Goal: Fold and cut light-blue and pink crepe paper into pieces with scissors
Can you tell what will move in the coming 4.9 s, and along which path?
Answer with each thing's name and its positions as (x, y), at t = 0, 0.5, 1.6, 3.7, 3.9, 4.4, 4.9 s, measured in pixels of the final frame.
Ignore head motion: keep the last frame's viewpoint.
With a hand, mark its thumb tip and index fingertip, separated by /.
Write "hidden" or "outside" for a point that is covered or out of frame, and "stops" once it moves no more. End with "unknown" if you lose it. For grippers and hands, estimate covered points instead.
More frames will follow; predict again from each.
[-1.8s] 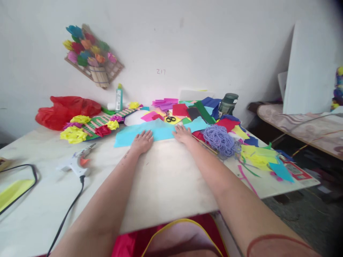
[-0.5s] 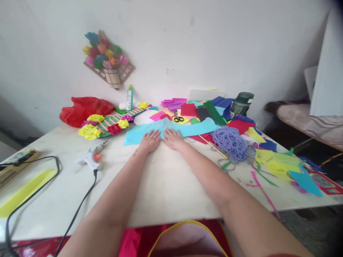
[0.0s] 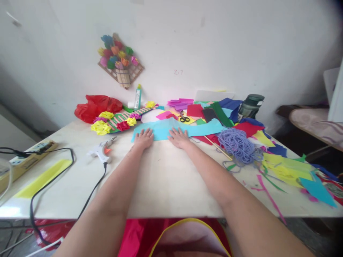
left hand: (153, 135)/(152, 130) (146, 134)/(140, 130) (154, 133)/(149, 129) (154, 130)/(154, 128) (148, 129)/(149, 127) (143, 129)/(144, 127) (141, 131)/(136, 131)

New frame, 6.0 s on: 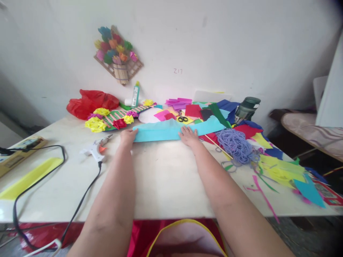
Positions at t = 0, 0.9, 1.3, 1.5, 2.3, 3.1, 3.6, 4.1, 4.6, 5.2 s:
long light-blue crepe paper strip: (178, 129) (182, 127) (187, 128) stops
pink crepe paper square: (162, 115) (162, 115) (162, 115) (162, 115) (162, 115) (162, 115) (162, 115) (162, 115) (164, 118) (160, 124)
left hand: (137, 130)/(136, 132) (144, 130)/(142, 134) (146, 132)/(145, 135) (146, 132)/(145, 135) (160, 131)/(159, 125) (158, 135)/(154, 129) (159, 132)/(157, 125) (165, 137)/(163, 131) (164, 137)/(163, 131) (142, 120)/(150, 121)
right hand: (179, 132)/(181, 128) (174, 136)/(177, 129) (171, 133)/(174, 126) (170, 136)/(172, 129) (166, 137)/(168, 130) unknown

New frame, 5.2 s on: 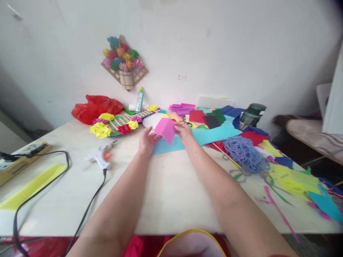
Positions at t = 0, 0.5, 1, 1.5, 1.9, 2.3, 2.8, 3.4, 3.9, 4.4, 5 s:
pink crepe paper square: (166, 130) (162, 132) (164, 142) (163, 141) (166, 146) (165, 145) (166, 145) (167, 146) (166, 148) (163, 139) (163, 139)
left hand: (148, 126)/(156, 127) (159, 132)/(158, 130) (157, 131)/(158, 132) (150, 126)/(154, 130) (161, 135)/(158, 137) (162, 135)/(159, 136) (159, 137)/(160, 133) (162, 139)/(162, 133) (164, 139)/(162, 139) (159, 130)/(156, 134) (160, 131)/(157, 136)
right hand: (174, 126)/(175, 123) (174, 126)/(172, 128) (169, 134)/(172, 136) (168, 136)/(170, 136) (168, 139)/(168, 138) (168, 139)/(168, 137) (170, 137)/(168, 133) (168, 137)/(167, 133) (166, 140)/(167, 139) (169, 130)/(169, 134) (167, 136)/(168, 135)

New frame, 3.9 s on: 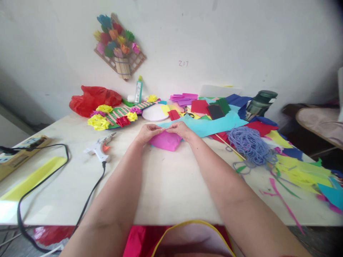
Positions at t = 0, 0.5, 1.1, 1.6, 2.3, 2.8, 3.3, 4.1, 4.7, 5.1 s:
pink crepe paper square: (166, 140) (162, 131) (163, 131) (164, 132) (163, 135) (163, 136) (162, 136) (164, 137) (164, 133) (163, 129)
left hand: (164, 130)/(162, 131) (158, 121)/(155, 126) (159, 123)/(156, 127) (159, 124)/(156, 130) (158, 125)/(156, 129) (157, 124)/(156, 129) (157, 123)/(155, 129) (162, 126)/(160, 129) (160, 121)/(157, 124) (156, 119)/(154, 124)
right hand: (166, 131)/(167, 130) (169, 121)/(169, 125) (167, 127)/(168, 127) (167, 126)/(166, 127) (167, 127)/(165, 124) (169, 128)/(164, 126) (165, 128)/(164, 126) (164, 126)/(170, 131) (168, 121)/(169, 126) (166, 122)/(167, 125)

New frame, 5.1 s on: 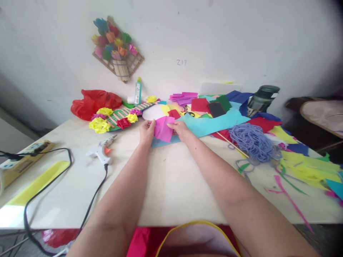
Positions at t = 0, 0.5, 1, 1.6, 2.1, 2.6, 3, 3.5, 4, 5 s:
left hand: (156, 120)/(154, 125) (158, 121)/(156, 127) (156, 121)/(155, 126) (155, 121)/(153, 127) (155, 121)/(154, 127) (159, 123)/(156, 121) (157, 122)/(156, 124) (160, 127)/(156, 121) (138, 120)/(139, 121) (142, 124)/(139, 121)
right hand: (166, 122)/(167, 126) (165, 127)/(166, 128) (165, 126)/(163, 123) (167, 126)/(163, 124) (165, 127)/(162, 123) (168, 124)/(169, 122) (169, 124)/(169, 123) (175, 120)/(179, 120) (172, 123)/(173, 121) (169, 129)/(167, 129)

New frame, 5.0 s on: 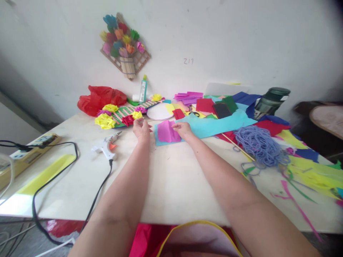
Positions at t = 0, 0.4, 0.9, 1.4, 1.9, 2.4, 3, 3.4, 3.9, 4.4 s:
left hand: (147, 121)/(144, 119) (161, 130)/(157, 125) (156, 126)/(154, 124) (162, 130)/(159, 127) (165, 141)/(163, 130) unknown
right hand: (173, 128)/(171, 128) (174, 129)/(172, 128) (173, 130)/(170, 129) (173, 130)/(170, 129) (174, 130)/(171, 129) (174, 130)/(171, 130) (174, 131)/(171, 131) (170, 129)/(168, 127) (163, 137)/(162, 129) (162, 139)/(161, 130)

